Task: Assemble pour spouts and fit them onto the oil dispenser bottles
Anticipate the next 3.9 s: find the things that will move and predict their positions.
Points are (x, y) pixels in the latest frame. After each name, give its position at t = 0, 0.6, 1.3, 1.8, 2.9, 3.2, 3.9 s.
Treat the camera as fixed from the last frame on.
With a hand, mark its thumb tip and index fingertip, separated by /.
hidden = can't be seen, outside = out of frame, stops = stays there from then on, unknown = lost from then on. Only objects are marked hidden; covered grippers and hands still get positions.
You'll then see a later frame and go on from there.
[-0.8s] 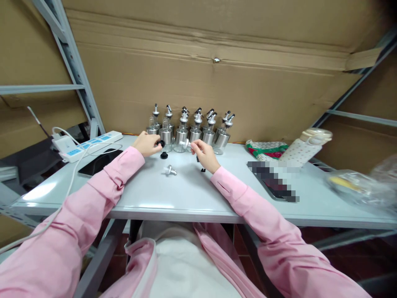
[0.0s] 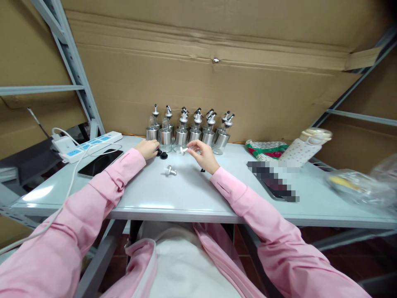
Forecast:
silver pour spout body: (184, 151) (179, 166) (177, 165) hidden (173, 165) stops
silver pour spout body: (170, 171) (170, 171) (169, 167) hidden hidden hidden (158, 163)
glass oil bottle with steel sleeve: (182, 137) (182, 137) (182, 137) (182, 137) (186, 141) (189, 156) (184, 173)
silver pour spout body: (184, 118) (184, 118) (184, 118) (184, 118) (193, 118) (196, 133) (189, 140)
black rubber stopper: (184, 123) (184, 123) (184, 123) (184, 123) hidden hidden (187, 148)
left hand: (157, 151)/(157, 150) (173, 155)/(171, 156) (177, 172)/(178, 162) (175, 168)/(174, 167) (171, 147)/(168, 136) (179, 157)/(175, 137) (195, 184)/(192, 173)
right hand: (188, 150)/(188, 149) (181, 163)/(187, 164) (181, 170)/(177, 169) (204, 136)/(203, 130) (192, 118)/(189, 116) (197, 131)/(191, 128) (197, 139)/(185, 138)

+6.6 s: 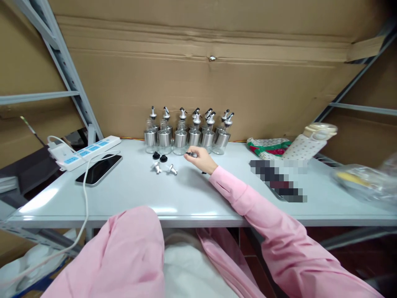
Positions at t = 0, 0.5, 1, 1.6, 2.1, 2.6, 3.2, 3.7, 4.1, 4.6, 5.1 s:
silver pour spout body: (193, 154) hidden hidden (188, 162) (189, 164) (190, 163) (183, 153) (187, 168) (188, 174) stops
black spout lever: (189, 153) hidden hidden hidden hidden hidden (179, 145) (189, 161) (187, 166) hidden hidden

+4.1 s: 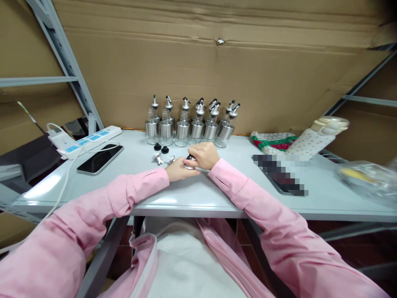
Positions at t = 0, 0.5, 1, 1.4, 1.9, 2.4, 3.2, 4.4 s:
silver pour spout body: (189, 166) (190, 168) (190, 168) (190, 167) (195, 175) stops
black spout lever: (189, 157) hidden hidden hidden hidden (205, 148) (202, 152) (200, 152)
left hand: (200, 174)/(188, 175) (201, 174)/(192, 174) (202, 175)/(191, 175) (202, 174)/(191, 175) (207, 184)/(196, 182) stops
right hand: (181, 161)/(192, 158) (184, 158)/(192, 159) (185, 159)/(193, 160) (185, 159)/(192, 161) (203, 132)/(204, 143) (208, 149)/(205, 150) (208, 154)/(202, 153) (202, 151)/(195, 153)

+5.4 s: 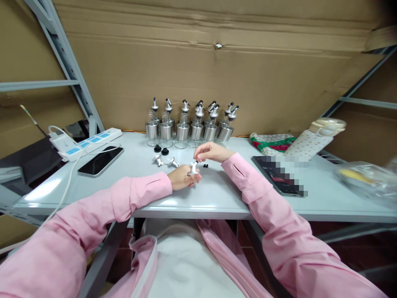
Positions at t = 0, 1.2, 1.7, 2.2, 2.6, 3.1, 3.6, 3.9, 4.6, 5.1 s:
small black spout cap: (197, 161) (196, 159) (194, 156) (194, 156) (195, 156) (204, 155) (204, 164) stops
right hand: (196, 157)/(195, 158) (192, 158)/(204, 162) (192, 156)/(197, 163) (196, 158)/(194, 155) (196, 161)/(196, 156) (203, 162)/(204, 156) (211, 168)/(203, 165) (209, 169)/(202, 166) (208, 172)/(201, 167) (204, 170)/(201, 167)

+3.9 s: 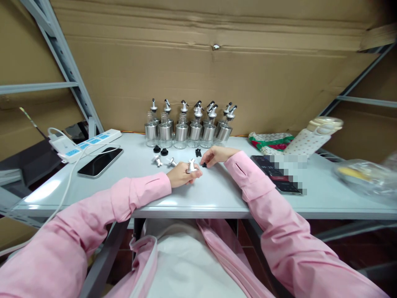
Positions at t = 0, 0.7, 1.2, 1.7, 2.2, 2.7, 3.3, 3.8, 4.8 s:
silver pour spout body: (191, 166) (191, 166) (192, 167) (192, 167) (187, 159) (185, 156) (185, 157) (179, 160) (180, 162)
left hand: (203, 173)/(197, 178) (204, 173)/(197, 179) (204, 174)/(197, 178) (204, 173)/(197, 179) (191, 155)/(195, 177) (200, 164)/(185, 171) (186, 168)/(186, 163) (173, 170)/(194, 162) (175, 173)/(188, 166)
right hand: (208, 169)/(201, 166) (207, 172)/(200, 166) (204, 169)/(201, 167) (206, 165)/(202, 160) (189, 150)/(186, 140) (188, 154)/(181, 149) (190, 151)/(185, 148) (186, 159)/(183, 153) (182, 168)/(187, 162)

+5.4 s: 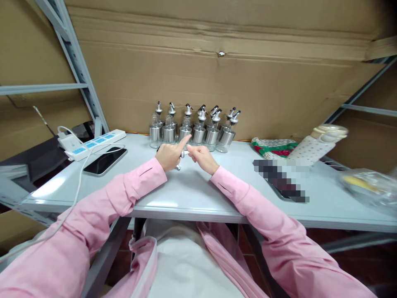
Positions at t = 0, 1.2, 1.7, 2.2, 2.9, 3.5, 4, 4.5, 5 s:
silver pour spout body: (184, 153) (181, 153) (197, 141) (196, 141) (196, 142) (195, 143) (194, 144) stops
black rubber stopper: hidden (176, 154) (156, 138) (155, 156) (153, 154) (152, 153) (154, 151) (156, 152) hidden
left hand: (176, 155)/(188, 138) (175, 164)/(184, 163) (152, 142)/(160, 134) (156, 147)/(157, 148) unknown
right hand: (186, 146)/(196, 158) (181, 159)/(186, 155) (200, 143)/(198, 141) (199, 144)/(197, 143) (199, 144)/(198, 143) (198, 145)/(196, 144) (197, 146)/(196, 145) stops

